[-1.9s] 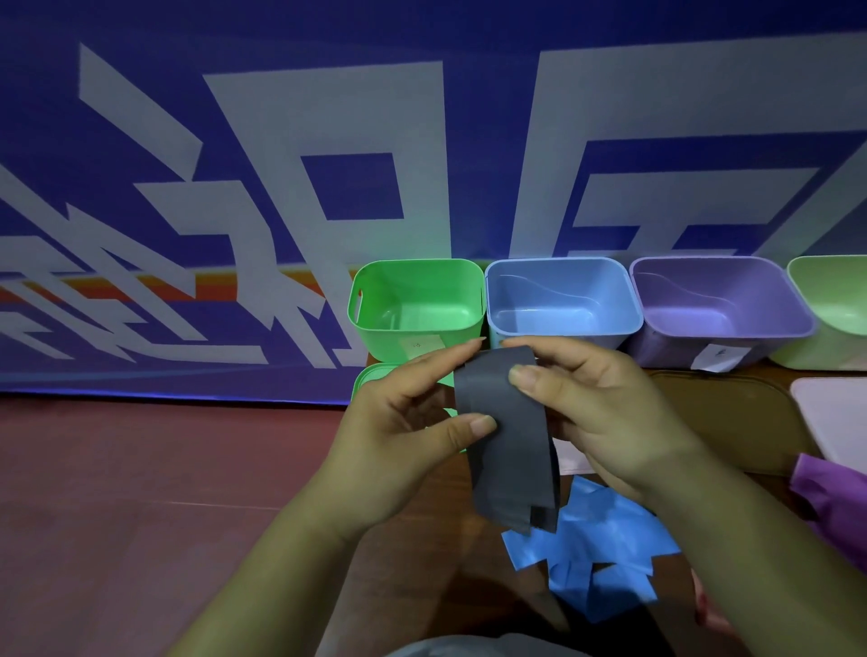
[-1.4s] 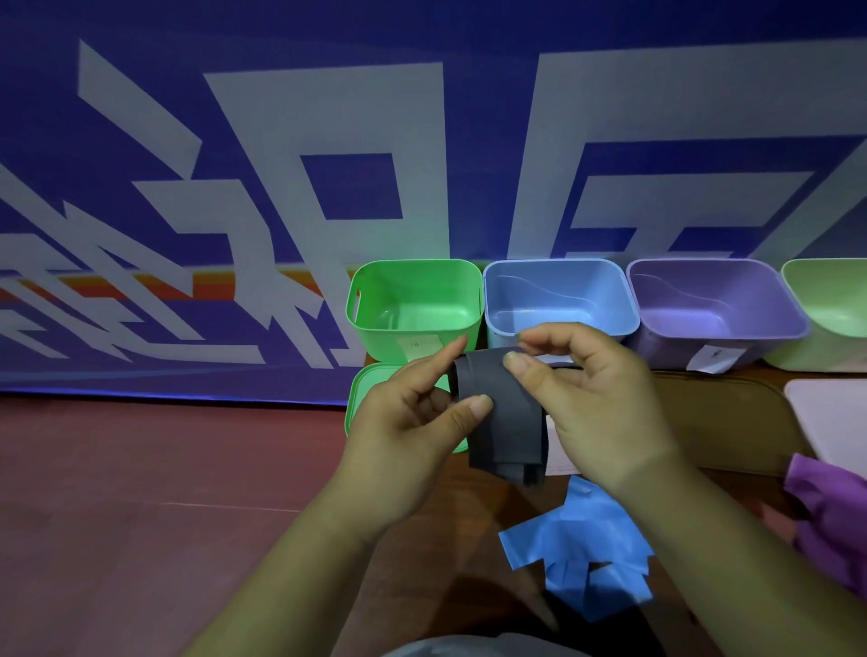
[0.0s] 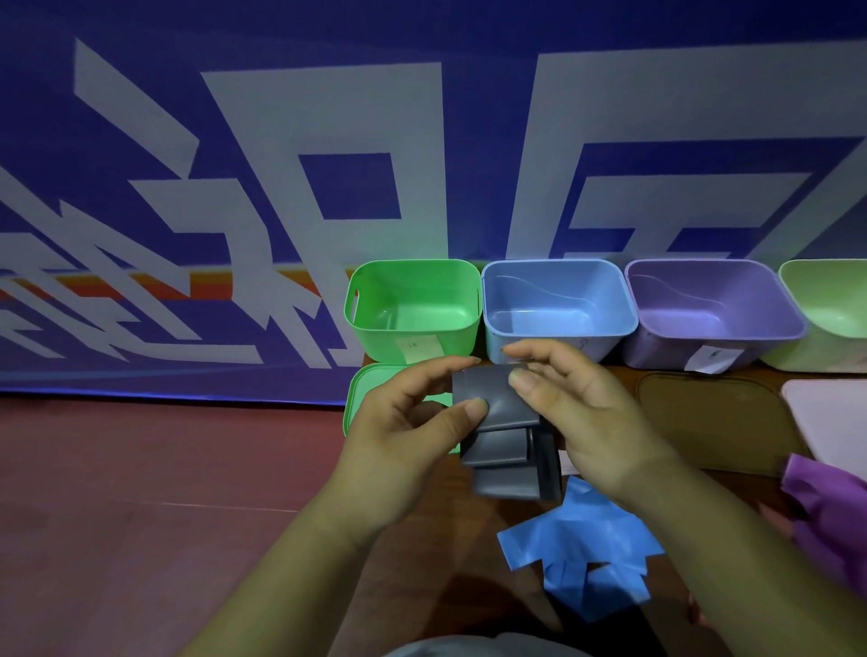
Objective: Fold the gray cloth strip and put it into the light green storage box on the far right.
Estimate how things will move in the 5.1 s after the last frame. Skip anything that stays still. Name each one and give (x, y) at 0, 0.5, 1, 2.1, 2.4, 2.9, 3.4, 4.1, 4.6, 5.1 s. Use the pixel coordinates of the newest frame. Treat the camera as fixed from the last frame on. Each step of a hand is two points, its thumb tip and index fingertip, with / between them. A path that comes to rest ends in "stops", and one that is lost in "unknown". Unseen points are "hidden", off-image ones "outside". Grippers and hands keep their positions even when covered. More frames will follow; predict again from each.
gray cloth strip: (507, 431) (506, 427) (521, 420) (617, 433) (771, 449) outside outside outside outside outside
left hand: (482, 408)/(479, 366) (473, 385)/(483, 364) (499, 406)/(502, 359) (604, 424)/(612, 378) (753, 424)/(765, 386) outside outside outside outside outside
right hand: (510, 378)/(497, 355) (515, 408)/(502, 365) (530, 380)/(514, 358) (631, 444)/(630, 383) (798, 460)/(790, 396) outside outside outside outside outside

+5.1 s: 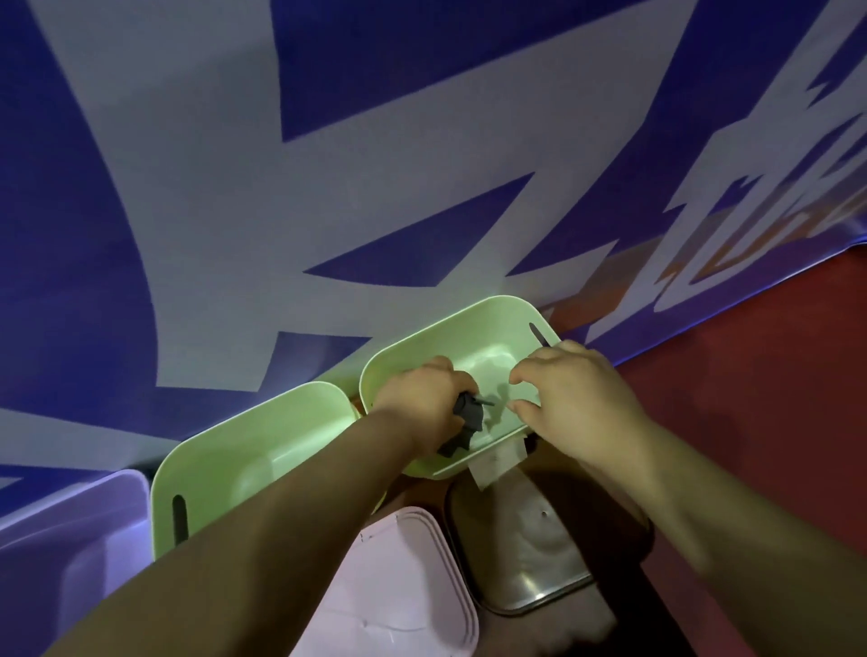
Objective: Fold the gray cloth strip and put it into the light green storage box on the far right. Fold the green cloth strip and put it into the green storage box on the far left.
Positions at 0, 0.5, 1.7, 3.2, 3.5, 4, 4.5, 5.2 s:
gray cloth strip: (466, 417) (481, 419) (470, 392) stops
green cloth strip: hidden hidden (540, 650) (566, 628) (572, 654) (572, 627) (424, 632) outside
left hand: (461, 415)/(476, 389) (484, 420)/(490, 369) outside outside outside outside outside outside
right hand: (512, 403)/(511, 378) (518, 409)/(525, 383) outside outside outside outside outside outside

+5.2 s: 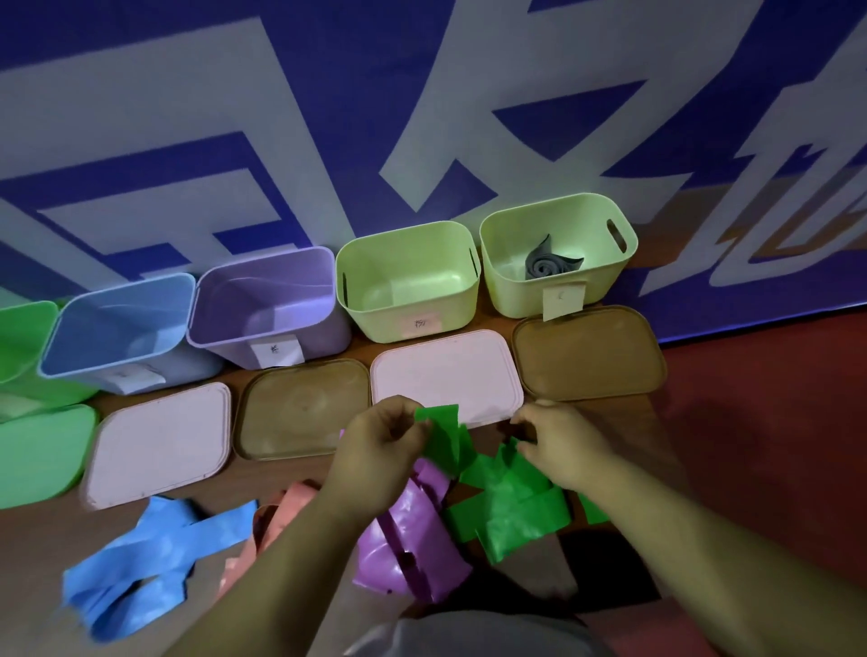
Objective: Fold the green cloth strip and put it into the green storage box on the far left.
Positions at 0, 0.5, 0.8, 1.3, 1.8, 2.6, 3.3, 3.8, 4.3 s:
green cloth strip: (442, 436) (425, 424) (447, 405) (461, 389) (460, 452) (442, 433) (396, 427) (400, 429) (424, 422)
green cloth strip: (591, 507) (526, 434) (573, 462) (507, 442) (444, 474) hidden hidden hidden hidden
green cloth strip: (515, 501) (515, 501) (515, 501) (515, 501) (515, 501) (515, 501) (515, 501) (487, 484) (487, 457)
left hand: (429, 420)/(427, 432) (405, 402)/(413, 416) (422, 384)/(436, 397) (442, 352)/(465, 365) (449, 376)/(458, 398) (420, 383)/(440, 396) (364, 385)/(381, 397) (367, 388)/(386, 398) (398, 367)/(417, 367)
right hand: (518, 444)/(513, 421) (517, 438)/(514, 430) (535, 431)/(532, 424) (529, 412)/(505, 399) (475, 409)/(455, 387) (483, 397)/(479, 373) (479, 465)/(475, 444) (483, 464)/(471, 452) (484, 423)/(475, 417)

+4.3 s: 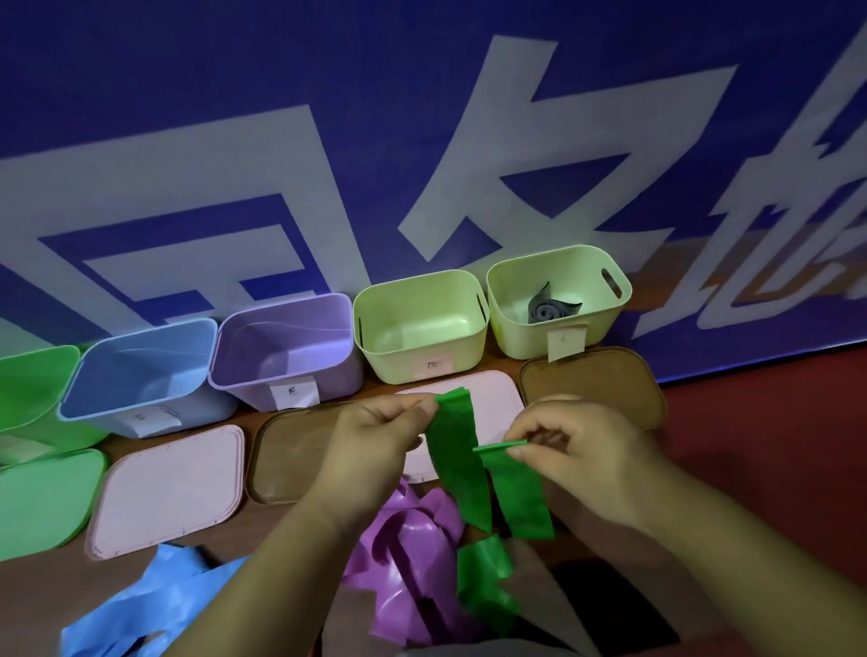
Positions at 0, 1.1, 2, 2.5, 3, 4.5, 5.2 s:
green cloth strip: (458, 454) (468, 447) (440, 467) (426, 480) (421, 480) (451, 492) (452, 471)
green cloth strip: (518, 488) (462, 466) hidden hidden hidden hidden hidden
green cloth strip: (485, 580) (485, 580) (485, 580) (489, 571) (493, 540) (494, 484) (453, 466)
left hand: (431, 403)/(449, 402) (455, 413)/(468, 406) (420, 432)/(440, 431) (402, 456)/(421, 459) (393, 458)/(414, 463) (448, 444)/(474, 452) (457, 446)/(467, 447)
right hand: (513, 454)/(506, 448) (476, 420)/(485, 393) (495, 463)/(501, 448) (488, 558)/(480, 516) (500, 520)/(483, 495) (523, 445)/(497, 404) (471, 452)/(462, 399)

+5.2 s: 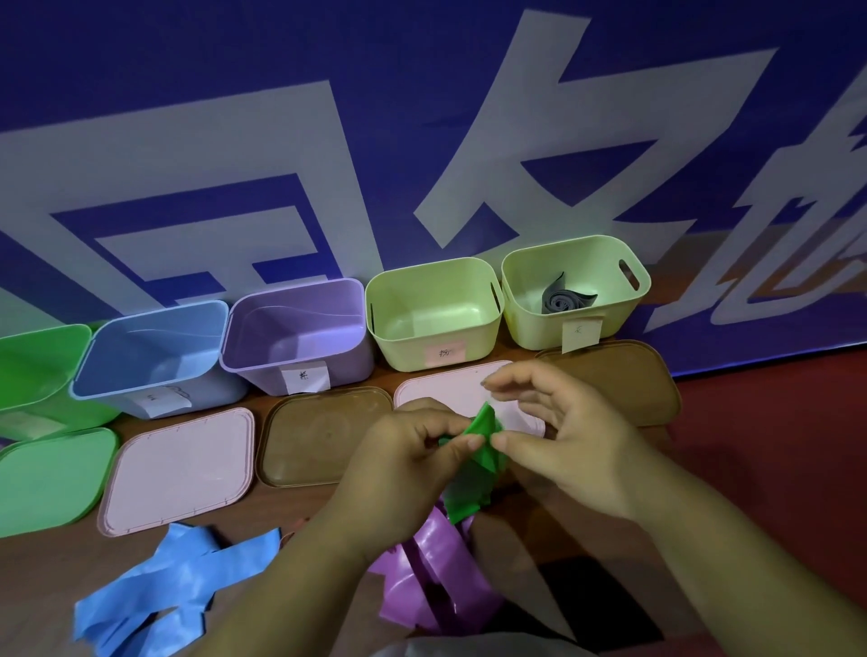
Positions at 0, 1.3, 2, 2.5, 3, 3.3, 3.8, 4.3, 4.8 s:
green cloth strip: (474, 461) (488, 465) (484, 463) (443, 450) (418, 420) (413, 412) (422, 428) (428, 411) (435, 436)
left hand: (478, 436)/(489, 437) (460, 436)/(468, 418) (454, 430)/(457, 403) (428, 408)/(422, 375) (389, 397)/(370, 364) (391, 397)/(366, 346) (397, 391)/(376, 355) (408, 406)/(386, 350) (418, 395)/(395, 348)
right hand: (494, 442)/(486, 388) (490, 436)/(500, 397) (487, 435)/(493, 403) (460, 398)/(462, 365) (426, 367)/(421, 337) (423, 361)/(428, 332) (444, 360)/(442, 336) (440, 349)/(442, 331) (446, 352)/(448, 334)

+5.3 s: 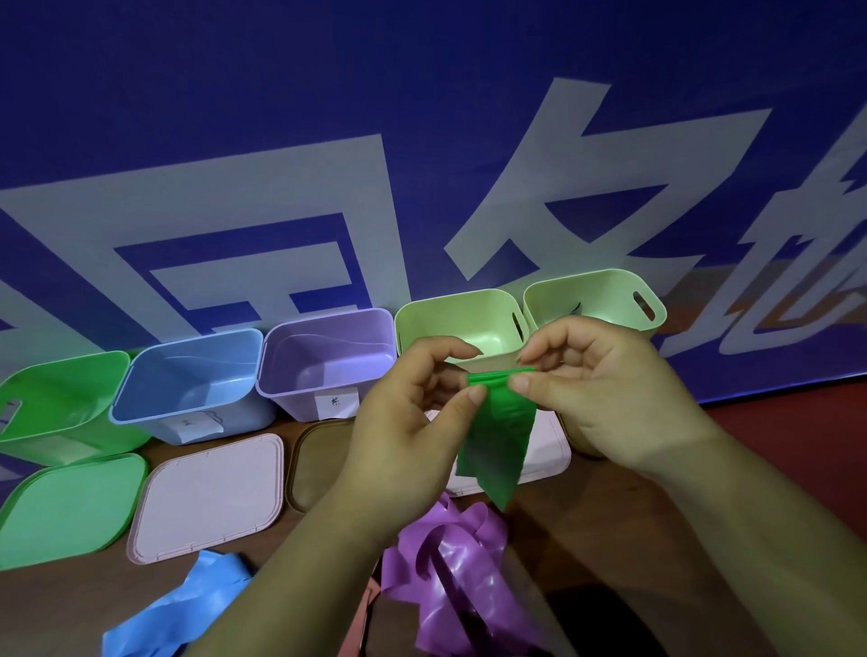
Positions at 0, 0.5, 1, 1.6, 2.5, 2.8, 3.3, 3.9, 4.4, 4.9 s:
green cloth strip: (497, 433) (522, 464) (502, 420) (504, 447) (500, 440) (493, 422) (492, 446) (498, 445) (505, 428) (499, 435)
left hand: (480, 391)/(479, 358) (492, 407)/(501, 383) (483, 400)/(490, 370) (484, 401)/(488, 372) (479, 392)/(487, 368) (480, 389)/(489, 371) (481, 402)/(484, 367) (484, 391)/(490, 375) (491, 411)/(493, 374) (485, 399)/(483, 381)
right hand: (513, 385)/(518, 362) (519, 386)/(528, 364) (517, 409)/(515, 377) (517, 399)/(515, 377) (511, 393)/(505, 372) (511, 390)/(504, 374) (508, 390)/(503, 370) (510, 398)/(507, 365) (510, 397)/(506, 389) (505, 414)/(502, 375)

